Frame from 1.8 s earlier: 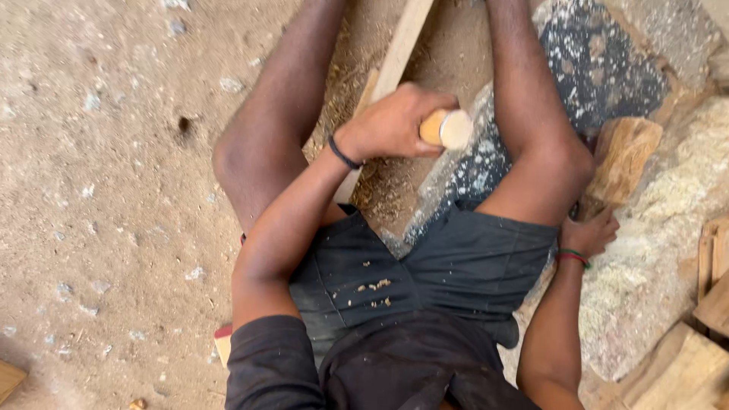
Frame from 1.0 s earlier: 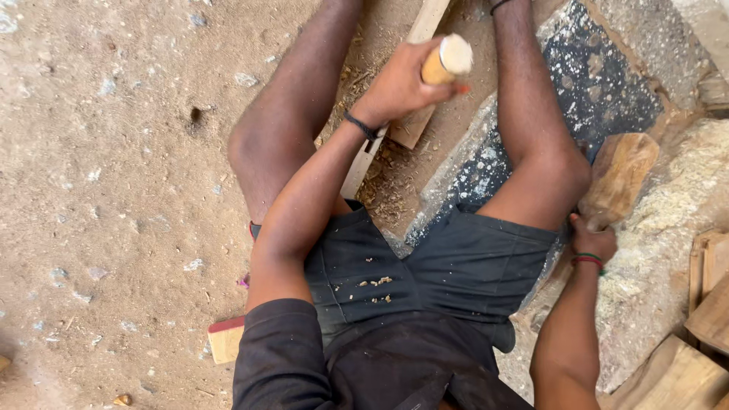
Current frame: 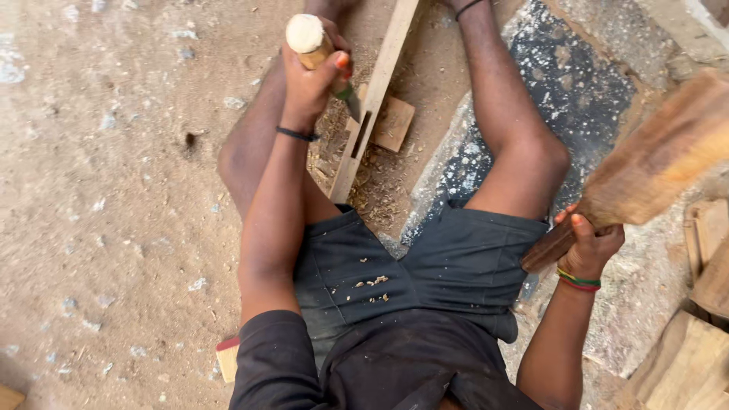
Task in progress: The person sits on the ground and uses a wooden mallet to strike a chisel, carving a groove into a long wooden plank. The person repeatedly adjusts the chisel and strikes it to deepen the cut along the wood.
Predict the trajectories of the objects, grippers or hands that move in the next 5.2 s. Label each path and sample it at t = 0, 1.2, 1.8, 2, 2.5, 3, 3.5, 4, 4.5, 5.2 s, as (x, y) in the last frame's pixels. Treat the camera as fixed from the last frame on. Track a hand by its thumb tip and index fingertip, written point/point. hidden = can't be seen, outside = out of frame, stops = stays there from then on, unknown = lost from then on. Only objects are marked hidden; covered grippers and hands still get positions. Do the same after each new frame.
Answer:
wooden-handled chisel: (319, 57) (416, 108) (414, 101) (416, 101) (421, 101) (423, 104) (427, 121) (424, 116) (421, 112) (421, 108)
wooden mallet: (644, 171) (622, 168) (620, 163) (615, 163) (607, 158) (596, 151) (637, 172) (469, 115) (634, 132) (628, 107)
left hand: (344, 55)/(340, 41) (438, 133)/(424, 108) (433, 128)/(423, 99) (436, 126)/(432, 97) (437, 128)/(435, 94) (437, 130)/(437, 92) (430, 138)/(435, 106) (428, 141)/(430, 113) (424, 133)/(432, 101) (423, 129)/(432, 93)
right hand: (579, 213)/(596, 197) (543, 210)/(603, 195) (538, 215)/(576, 196) (538, 215)/(566, 203) (528, 217)/(567, 196) (517, 221)/(569, 194) (549, 204)/(625, 182) (476, 174)/(537, 130) (540, 167)/(633, 152) (526, 169)/(593, 144)

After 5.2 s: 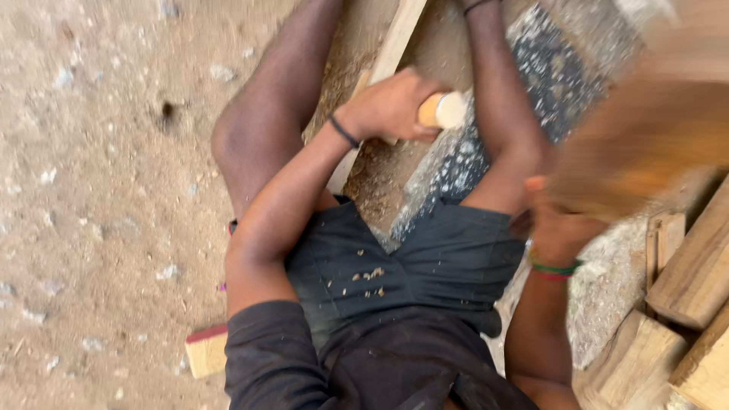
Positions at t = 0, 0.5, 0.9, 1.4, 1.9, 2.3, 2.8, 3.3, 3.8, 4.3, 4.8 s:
wooden-handled chisel: (437, 110) (422, 109) (430, 102) (421, 109) (407, 109) (396, 113) (416, 97) (390, 121) (362, 81) (364, 90) (404, 107)
wooden mallet: (638, 131) (505, 100) (625, 134) (675, 162) (536, 106) (457, 92) (517, 91) (447, 100) (510, 123) (547, 131) (508, 130)
left hand: (438, 132)/(450, 97) (429, 131)/(436, 103) (429, 129)/(438, 100) (424, 135)/(432, 105) (413, 136)/(418, 111) (412, 127)/(424, 89) (413, 126)/(421, 99) (401, 141)/(408, 120) (386, 95)/(376, 83) (388, 104)/(379, 89) (420, 127)/(420, 96)
right hand: (534, 181)/(600, 163) (499, 170)/(570, 126) (521, 167)/(572, 151) (573, 171)/(627, 158) (502, 185)/(572, 149) (476, 167)/(529, 115) (503, 159)/(539, 138) (463, 178)/(514, 121) (468, 189)/(510, 156) (483, 191)/(513, 174) (466, 191)/(500, 163)

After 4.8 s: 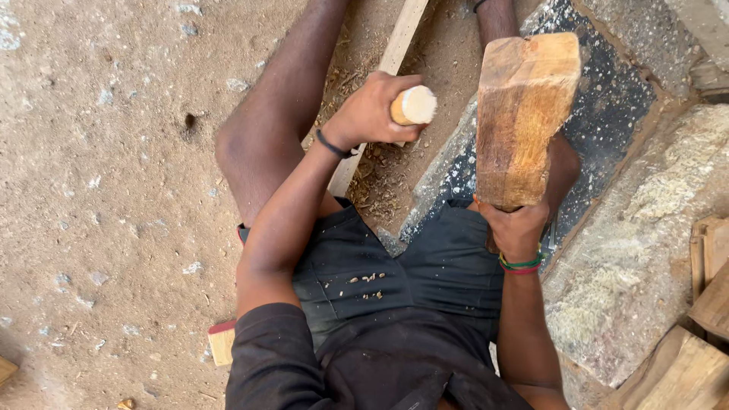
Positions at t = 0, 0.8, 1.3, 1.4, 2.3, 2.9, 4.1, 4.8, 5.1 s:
wooden-handled chisel: (409, 107) (408, 115) (402, 126) (414, 132) (399, 69) (340, 29) (366, 69) (353, 80) (358, 99)
wooden mallet: (522, 128) (505, 98) (516, 111) (563, 125) (482, 113) (447, 118) stops
left hand: (425, 127)/(425, 95) (419, 144)/(426, 114) (410, 149)/(418, 118) (411, 153)/(416, 122) (418, 95)/(412, 73) (375, 36)/outside (398, 66)/(377, 46) (390, 77)/(369, 71) (398, 95)/(373, 84)
right hand: (477, 192)/(513, 162) (497, 174)/(574, 128) (500, 173)/(581, 145) (486, 178)/(563, 149) (453, 170)/(460, 163) (440, 148)/(437, 154) (431, 147)/(429, 153) stops

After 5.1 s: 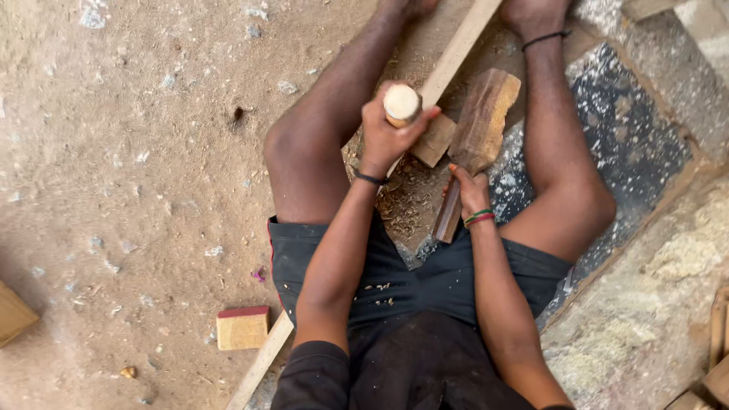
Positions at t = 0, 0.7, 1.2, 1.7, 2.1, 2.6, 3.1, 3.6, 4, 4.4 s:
wooden-handled chisel: (400, 108) (409, 104) (416, 107) (416, 110) (440, 112) (328, 67) (391, 92) (388, 85) (402, 67) (383, 78)
wooden mallet: (478, 137) (478, 134) (480, 138) (479, 139) (483, 131) (497, 128) (485, 139) (483, 141) (481, 139) (460, 189)
left hand: (439, 111)/(416, 96) (437, 105)/(422, 102) (445, 108)/(425, 103) (447, 114)/(433, 103) (459, 102)/(460, 99) (373, 65)/(369, 58) (427, 89)/(414, 86) (425, 84)/(412, 83) (434, 68)/(420, 64) (414, 76)/(404, 69)
right hand: (453, 165)/(453, 173) (456, 160)/(453, 166) (459, 168)/(455, 170) (457, 168)/(453, 171) (461, 173)/(476, 157) (470, 178)/(479, 172) (465, 179)/(487, 159) (466, 179)/(488, 160) (471, 179)/(491, 164) (520, 147)/(525, 169)

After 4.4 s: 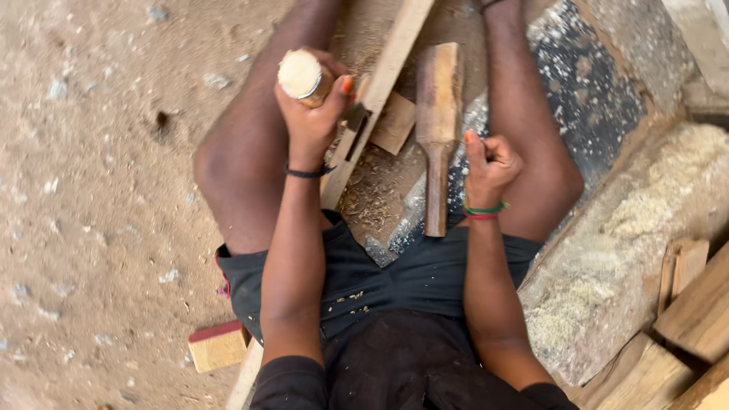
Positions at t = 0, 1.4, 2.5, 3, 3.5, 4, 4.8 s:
wooden-handled chisel: (311, 84) (331, 90) hidden hidden hidden hidden (364, 150)
left hand: (347, 78)/(334, 70) (368, 91)/(359, 89) (408, 118)/(389, 97) (421, 136)/(404, 99) (427, 123)/(412, 89) (437, 135)/(423, 102) (433, 171)/(430, 150)
right hand: (472, 134)/(479, 156) (506, 134)/(506, 164) (285, 100)/(346, 82) (303, 104)/(360, 101) (304, 91)/(367, 86) (347, 90)/(373, 80) (397, 174)/(398, 162)

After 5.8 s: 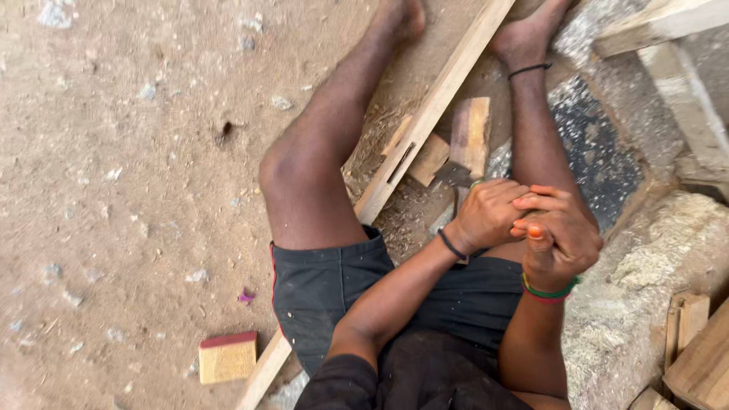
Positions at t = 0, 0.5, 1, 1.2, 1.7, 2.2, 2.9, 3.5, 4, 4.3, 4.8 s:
wooden-handled chisel: (460, 175) (446, 176) (440, 172) (437, 168) (437, 167) (431, 165) (481, 173) (462, 173) (455, 176) (449, 178) hidden
left hand: (537, 218)/(528, 205) (527, 191)/(514, 183) (514, 176)/(501, 173) (509, 172)/(498, 172) (510, 168)/(498, 166) (500, 160)/(491, 158) (501, 167)/(486, 153) (491, 168)/(477, 150) (467, 189)/(464, 158) (424, 152)/(418, 136) (471, 179)/(452, 154)
right hand: (541, 229)/(524, 220) (531, 194)/(511, 191) (512, 174)/(498, 187) (501, 173)/(494, 184) (491, 166)/(487, 175) (474, 149)/(480, 154) (476, 153)/(474, 144) (450, 152)/(457, 140) (433, 176)/(459, 162) (439, 152)/(473, 166) (441, 151)/(471, 164)

